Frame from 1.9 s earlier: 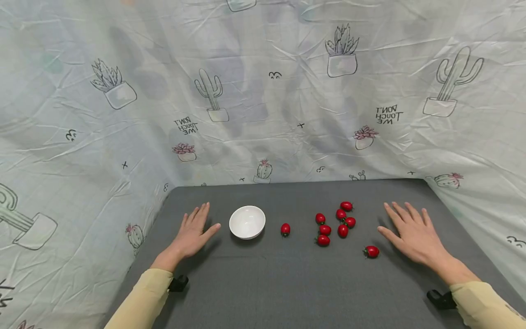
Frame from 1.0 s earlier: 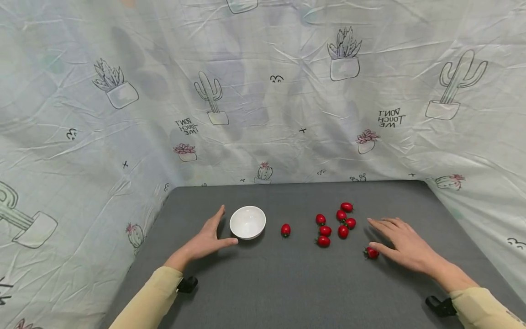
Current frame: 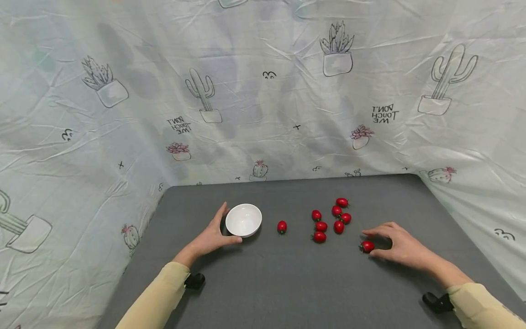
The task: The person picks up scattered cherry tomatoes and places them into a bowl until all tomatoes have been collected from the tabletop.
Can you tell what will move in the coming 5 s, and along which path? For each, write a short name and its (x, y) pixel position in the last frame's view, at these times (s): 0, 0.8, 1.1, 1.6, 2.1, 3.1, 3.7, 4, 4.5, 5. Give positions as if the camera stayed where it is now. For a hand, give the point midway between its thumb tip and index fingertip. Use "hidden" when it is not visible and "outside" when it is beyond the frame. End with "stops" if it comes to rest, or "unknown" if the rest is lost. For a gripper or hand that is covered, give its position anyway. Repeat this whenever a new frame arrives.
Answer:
red cherry tomato: (368, 246) (368, 246) (366, 246) (367, 246) (367, 245) (341, 221) (310, 218) (293, 217) (271, 217) (258, 216)
right hand: (365, 245) (364, 246) (364, 246) (364, 246) (364, 246) (339, 224) (308, 222) (290, 221) (268, 221) (256, 219)

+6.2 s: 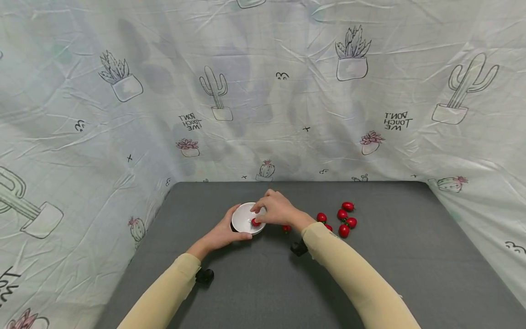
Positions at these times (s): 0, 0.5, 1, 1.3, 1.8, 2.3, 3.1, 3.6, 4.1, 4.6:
right hand: (250, 217) (253, 215) (267, 214) (278, 213) (306, 209) (324, 210) (347, 206) (352, 202) stops

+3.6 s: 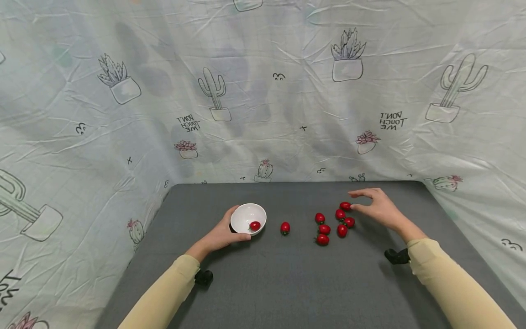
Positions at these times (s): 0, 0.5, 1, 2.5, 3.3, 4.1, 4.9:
red cherry tomato: (346, 207) (346, 207) (346, 207) (346, 207) (345, 204) (343, 198) (319, 199)
right hand: (350, 201) (351, 199) (349, 201) (346, 205) (345, 205) (343, 199) (319, 199)

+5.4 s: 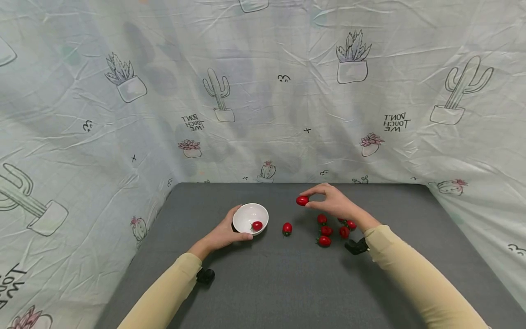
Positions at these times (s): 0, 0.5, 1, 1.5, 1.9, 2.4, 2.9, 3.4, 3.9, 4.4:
red cherry tomato: (302, 200) (281, 204) (271, 205) (263, 206) (260, 208) (247, 229) stops
right hand: (302, 202) (279, 206) (269, 206) (261, 208) (258, 209) (260, 208) (264, 207) (281, 210) (307, 208) (330, 210)

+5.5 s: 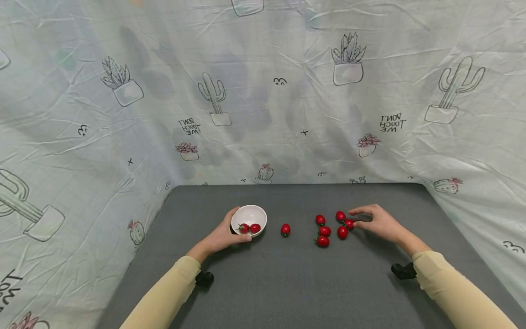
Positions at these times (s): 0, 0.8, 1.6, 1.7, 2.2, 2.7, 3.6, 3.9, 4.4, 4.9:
red cherry tomato: (349, 224) (349, 224) (349, 224) (349, 224) (351, 225) (351, 224) (356, 217) (350, 211) (332, 207) (311, 206)
right hand: (350, 220) (350, 222) (350, 223) (350, 223) (352, 225) (352, 226) (356, 218) (350, 212) (333, 208) (311, 207)

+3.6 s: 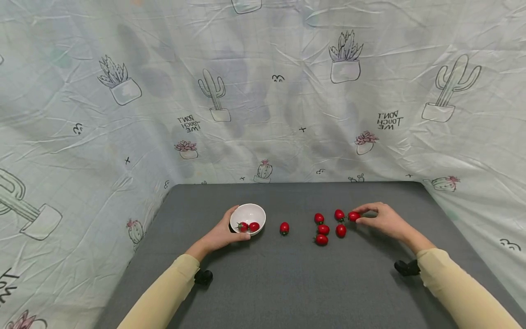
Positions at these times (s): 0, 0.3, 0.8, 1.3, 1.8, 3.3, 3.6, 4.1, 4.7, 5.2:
red cherry tomato: (354, 216) (348, 210) (330, 205) (309, 204) (286, 202) (257, 205) (256, 205) (247, 218) stops
right hand: (354, 217) (348, 211) (331, 207) (309, 206) (285, 204) (254, 207) (253, 207) (256, 206) (267, 203) (294, 201)

